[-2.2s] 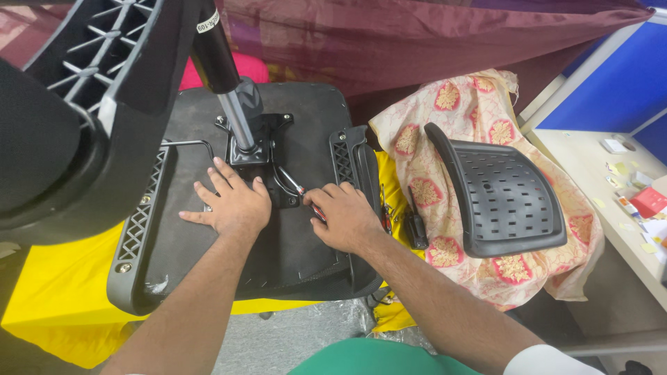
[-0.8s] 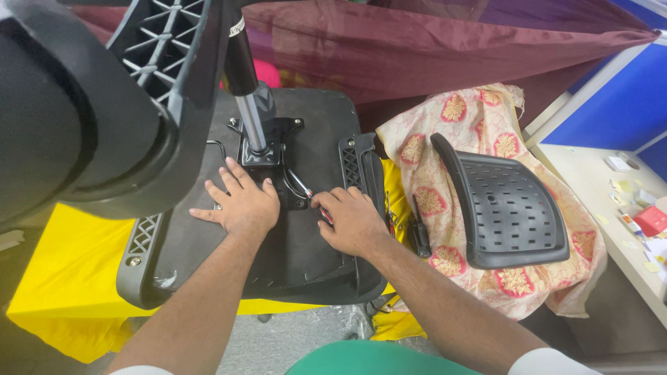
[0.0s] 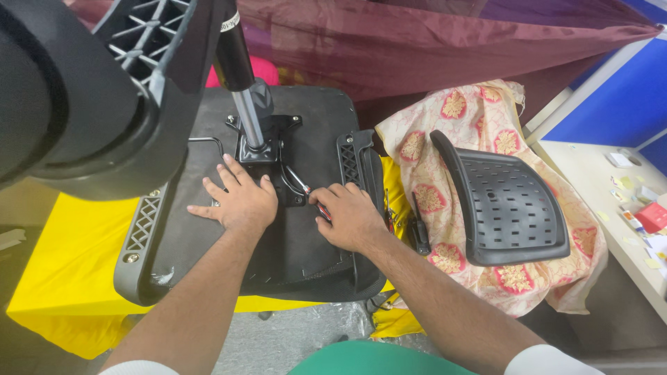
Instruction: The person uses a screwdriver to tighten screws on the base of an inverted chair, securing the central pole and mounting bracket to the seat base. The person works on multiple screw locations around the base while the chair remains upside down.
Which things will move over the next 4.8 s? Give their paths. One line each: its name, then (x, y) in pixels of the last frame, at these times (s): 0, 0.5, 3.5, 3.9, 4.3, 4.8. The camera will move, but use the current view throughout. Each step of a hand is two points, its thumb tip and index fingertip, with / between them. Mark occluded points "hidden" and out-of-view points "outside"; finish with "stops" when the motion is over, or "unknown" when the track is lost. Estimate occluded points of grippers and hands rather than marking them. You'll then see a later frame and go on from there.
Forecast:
black-handled screwdriver: hidden hidden (363, 316) (342, 347) (368, 372) (423, 290)
right hand: (320, 222)/(313, 201) (319, 220)/(314, 200) (349, 324)/(346, 321) (336, 349)/(336, 340) (365, 372)/(355, 362) (431, 281)/(424, 268)

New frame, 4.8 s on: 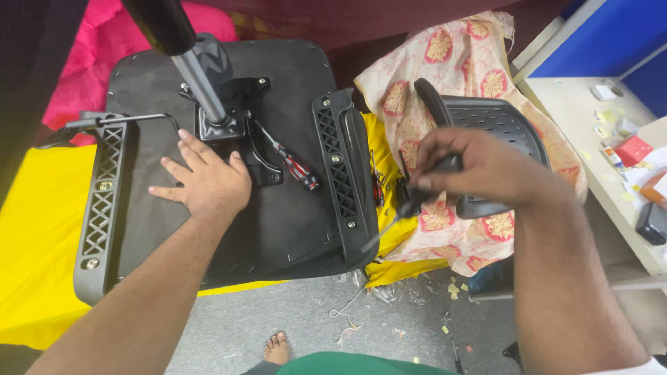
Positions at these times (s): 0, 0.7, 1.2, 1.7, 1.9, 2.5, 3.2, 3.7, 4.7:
black-handled screwdriver: (415, 201) (227, 103) (140, 78) (136, 69) (136, 66) (88, 26) (187, 52) (181, 52) (163, 44)
left hand: (236, 159)/(178, 134) (239, 155)/(184, 127) (249, 164)/(189, 128) (155, 169)/(116, 114) (162, 176)/(115, 117) (159, 178)/(130, 123) (154, 177)/(134, 123) (157, 180)/(137, 124) unknown
right hand: (423, 190)/(415, 177) (206, 138)/(214, 82) (142, 103)/(126, 63) (130, 95)/(120, 55) (121, 86)/(121, 51) (68, 21)/outside (187, 8)/(189, 8) (174, 11)/(185, 14) (153, 6)/(175, 7)

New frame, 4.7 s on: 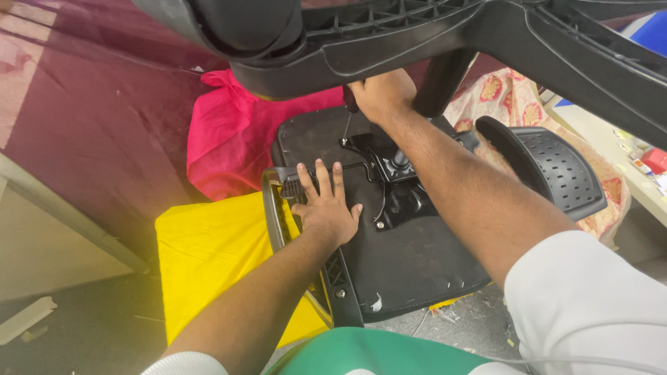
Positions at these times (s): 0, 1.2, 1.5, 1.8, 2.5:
black-handled screwdriver: (350, 103) (356, 109) (353, 110) (347, 113) (343, 118)
right hand: (353, 78)/(361, 76) (358, 73)/(360, 71) (353, 75)/(351, 72) (350, 79)/(350, 74) (340, 88)/(338, 84)

